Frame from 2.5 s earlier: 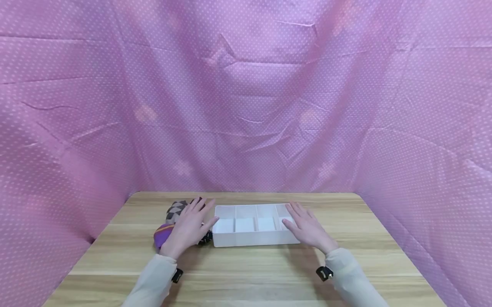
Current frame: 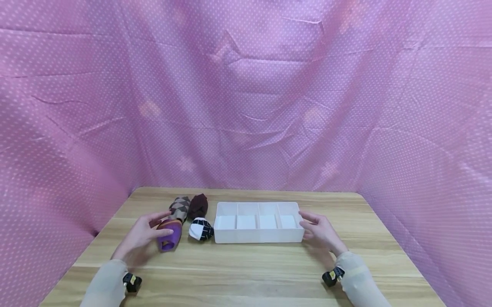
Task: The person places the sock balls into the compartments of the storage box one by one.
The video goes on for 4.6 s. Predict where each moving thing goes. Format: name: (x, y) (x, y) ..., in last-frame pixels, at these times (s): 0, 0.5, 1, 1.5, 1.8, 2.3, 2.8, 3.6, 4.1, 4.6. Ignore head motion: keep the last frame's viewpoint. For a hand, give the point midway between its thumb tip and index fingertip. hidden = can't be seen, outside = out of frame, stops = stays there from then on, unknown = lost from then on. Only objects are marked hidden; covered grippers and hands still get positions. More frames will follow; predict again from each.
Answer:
purple sock ball with orange stripe: (169, 235) (169, 234) (169, 233) (169, 234) (169, 234) (173, 229) (181, 223) (189, 214) (203, 209) (223, 213)
left hand: (168, 220) (167, 222) (170, 226) (170, 227) (170, 224) (174, 221) (181, 215) (188, 206) (204, 202) (223, 205)

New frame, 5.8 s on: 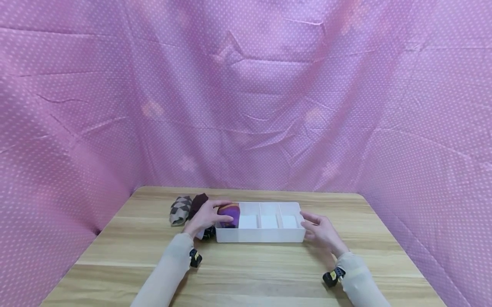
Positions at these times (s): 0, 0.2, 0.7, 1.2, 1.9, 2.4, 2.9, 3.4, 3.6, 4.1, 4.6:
left hand: (230, 210) (230, 211) (230, 212) (230, 215) (227, 209) (216, 210) (209, 217) (205, 222) (203, 223) (202, 226) (201, 230)

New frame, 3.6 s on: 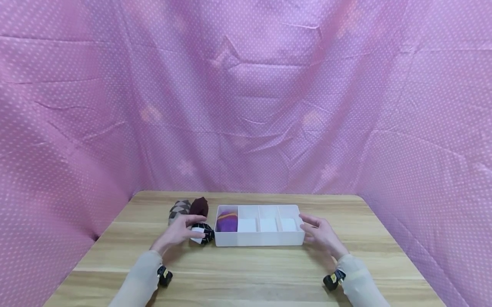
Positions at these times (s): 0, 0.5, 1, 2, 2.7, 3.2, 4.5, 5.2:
black and white grid sock ball: (202, 234) (202, 234) (202, 236) (197, 223) (202, 219) (211, 216) (237, 218) (245, 217)
left hand: (202, 227) (201, 229) (200, 234) (195, 219) (199, 215) (207, 212) (234, 213) (242, 211)

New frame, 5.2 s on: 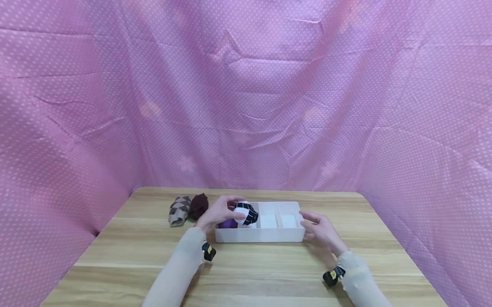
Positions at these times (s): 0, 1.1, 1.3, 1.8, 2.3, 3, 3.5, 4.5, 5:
left hand: (242, 208) (248, 212) (246, 211) (243, 207) (240, 200) (232, 197) (217, 199) (193, 204) (185, 198)

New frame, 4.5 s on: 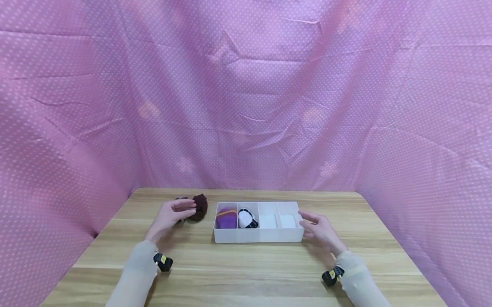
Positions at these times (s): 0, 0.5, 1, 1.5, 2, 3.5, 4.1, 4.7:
left hand: (192, 206) (184, 200) (179, 200) (183, 203) (183, 207) (184, 208) (182, 204) (189, 195)

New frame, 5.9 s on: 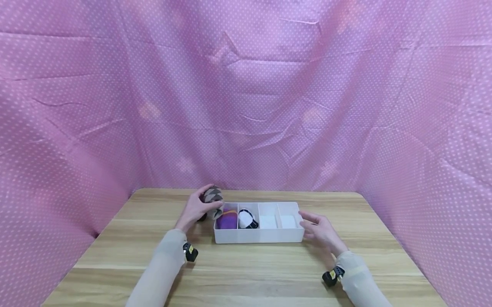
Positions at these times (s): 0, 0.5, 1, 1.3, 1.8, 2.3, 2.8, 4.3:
brown argyle sock ball: (213, 202) (225, 201) (233, 200) (239, 200) (248, 201) (259, 204) (266, 209) (269, 216)
left hand: (215, 193) (226, 192) (236, 190) (242, 192) (251, 191) (262, 196) (269, 201) (272, 211)

